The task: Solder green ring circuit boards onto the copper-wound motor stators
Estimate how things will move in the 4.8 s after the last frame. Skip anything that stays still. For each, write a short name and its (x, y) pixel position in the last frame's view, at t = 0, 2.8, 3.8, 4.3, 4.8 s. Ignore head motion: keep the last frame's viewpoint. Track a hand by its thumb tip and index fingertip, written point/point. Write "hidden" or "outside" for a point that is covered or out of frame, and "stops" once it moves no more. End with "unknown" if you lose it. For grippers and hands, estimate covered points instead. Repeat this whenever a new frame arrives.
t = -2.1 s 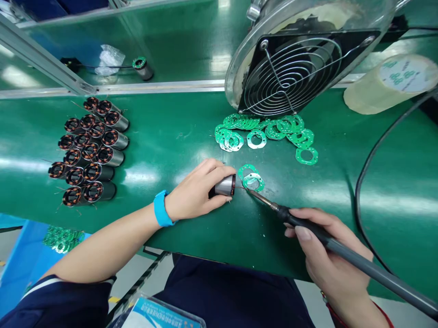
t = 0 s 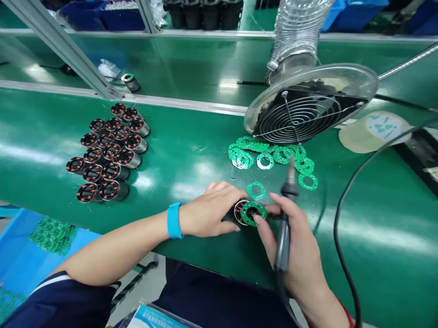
soldering iron: (285, 223) (297, 235) (268, 240) (308, 256) (304, 238)
green ring circuit board: (254, 214) (244, 209) (246, 210) stops
left hand: (238, 226)/(247, 204) (233, 199)/(232, 201) (239, 201)/(239, 205) (234, 202)/(234, 203) (233, 202)/(234, 203)
right hand: (257, 215)/(264, 195) (272, 225)/(272, 200) (250, 218)/(243, 204) (291, 250)/(281, 236) (280, 229)/(280, 206)

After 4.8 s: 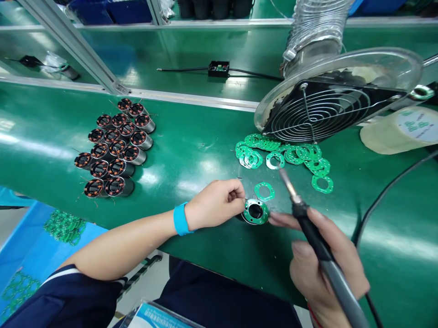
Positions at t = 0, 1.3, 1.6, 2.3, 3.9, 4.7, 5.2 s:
soldering iron: (320, 248) (302, 279) (315, 256) (290, 226) (321, 275) (311, 247) (316, 277)
green ring circuit board: (256, 211) (256, 212) (256, 212) (266, 210) (259, 210) stops
left hand: (239, 203)/(241, 204) (240, 202)/(239, 205) (239, 202)/(238, 205) (243, 217)/(250, 204) (242, 202)/(242, 206) stops
right hand: (291, 236)/(292, 210) (288, 263)/(274, 245) (288, 245)/(302, 218) (255, 217)/(268, 194) (295, 260)/(283, 245) (281, 231)/(284, 203) (297, 266)/(289, 247)

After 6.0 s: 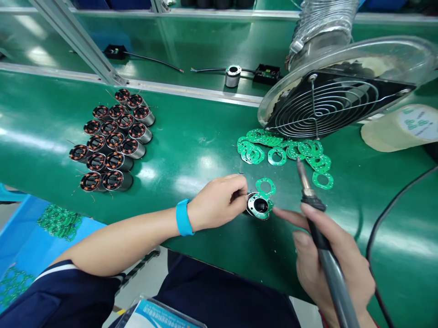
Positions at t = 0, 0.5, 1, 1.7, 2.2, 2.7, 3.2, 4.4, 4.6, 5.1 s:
soldering iron: (323, 244) (282, 220) (334, 244) (333, 263) (293, 223) (281, 216) (284, 220) (323, 229) (335, 238) (313, 231)
copper-wound motor stator: (256, 205) (256, 207) (255, 207) (256, 206) (256, 206) (259, 208) (261, 208) (269, 206) (264, 226) (265, 203)
green ring circuit board: (261, 205) (261, 206) (260, 206) (261, 206) (261, 205) (261, 206) (264, 208) (268, 214) (264, 228) (269, 212)
left hand: (241, 195)/(239, 201) (239, 195)/(240, 201) (241, 195)/(243, 198) (242, 195)/(241, 199) (241, 195)/(241, 200) (242, 194)/(242, 200) (254, 201)/(250, 190) (261, 213)/(265, 188) (263, 223)/(272, 211) (253, 213)/(268, 190)
right hand: (285, 229)/(292, 203) (258, 213)/(257, 187) (300, 232)/(303, 203) (304, 253)/(309, 232) (266, 216)/(264, 191) (256, 214)/(257, 191) (256, 212)/(261, 188) (284, 216)/(296, 195) (288, 224)/(304, 204) (282, 210)/(281, 197)

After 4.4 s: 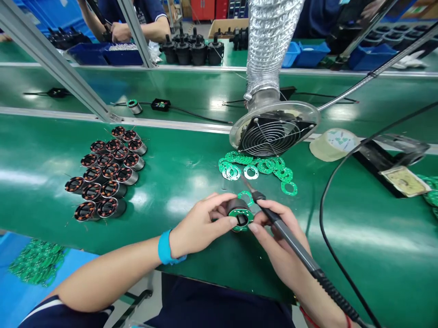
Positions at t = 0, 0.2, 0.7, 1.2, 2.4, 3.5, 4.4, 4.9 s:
soldering iron: (279, 226) (283, 231) (274, 229) (270, 231) (269, 224) (359, 186) (288, 198) (254, 205)
copper-wound motor stator: (238, 212) (239, 230) (235, 211) (237, 223) (233, 226) (218, 109) (195, 106) (195, 106)
green ring circuit board: (241, 220) (241, 233) (241, 218) (239, 224) (237, 231) (219, 103) (194, 101) (194, 101)
copper-wound motor stator: (134, 161) (134, 161) (134, 161) (134, 161) (134, 161) (134, 161) (151, 171) (221, 216)
left hand: (237, 220)/(241, 200) (240, 229)/(249, 219) (231, 221)/(241, 201) (239, 221)/(244, 214) (242, 241)/(245, 221) (217, 111)/(213, 113) (161, 179)/(159, 175) (217, 224)/(227, 206)
right hand: (253, 220)/(259, 202) (257, 226)/(260, 207) (253, 216)/(250, 205) (243, 235)/(250, 204) (246, 223)/(248, 202) (336, 171)/(333, 164) unknown

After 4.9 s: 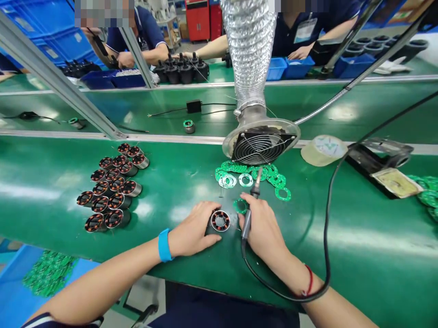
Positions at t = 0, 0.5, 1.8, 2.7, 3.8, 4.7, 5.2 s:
soldering iron: (249, 211) (292, 240) (295, 246) (283, 237) (251, 229) (277, 244) (277, 247)
copper-wound motor stator: (218, 223) (231, 219) (231, 210) (230, 212) (228, 220) stops
green ring circuit board: (240, 206) (240, 206) (240, 206) (240, 206) (238, 221) stops
left hand: (215, 231)/(223, 213) (228, 224)/(236, 213) (234, 219)/(237, 203) (235, 222)/(235, 206) (226, 212)/(227, 217) (223, 210)/(224, 212) (224, 211)/(223, 212)
right hand: (243, 213)/(239, 198) (272, 225)/(266, 211) (278, 235)/(272, 230) (266, 227)/(262, 214) (237, 225)/(232, 206) (273, 245)/(258, 232) (274, 248)/(261, 236)

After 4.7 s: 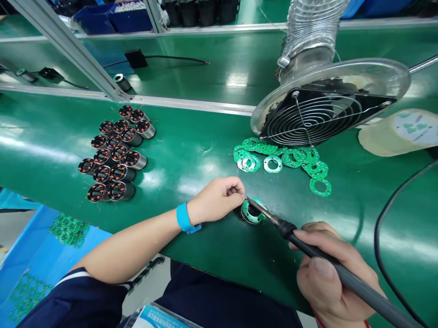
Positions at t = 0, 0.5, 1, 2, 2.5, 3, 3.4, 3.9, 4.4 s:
soldering iron: (319, 257) (319, 262) (309, 237) (283, 237) (285, 244) (327, 263) (327, 268) (280, 234) (283, 242)
left hand: (240, 198)/(241, 201) (241, 199)/(241, 201) (240, 200)/(241, 201) (254, 211)/(255, 200) (249, 208)/(248, 210) (241, 203)/(243, 207) (238, 202)/(240, 207) (241, 202)/(245, 204) (252, 212)/(251, 213)
right hand: (310, 255)/(289, 235) (312, 261)/(294, 241) (274, 226)/(278, 199) (255, 221)/(261, 200) (260, 222)/(255, 207) (311, 259)/(295, 238) (306, 258)/(295, 241) (262, 222)/(252, 197) (254, 223)/(256, 199)

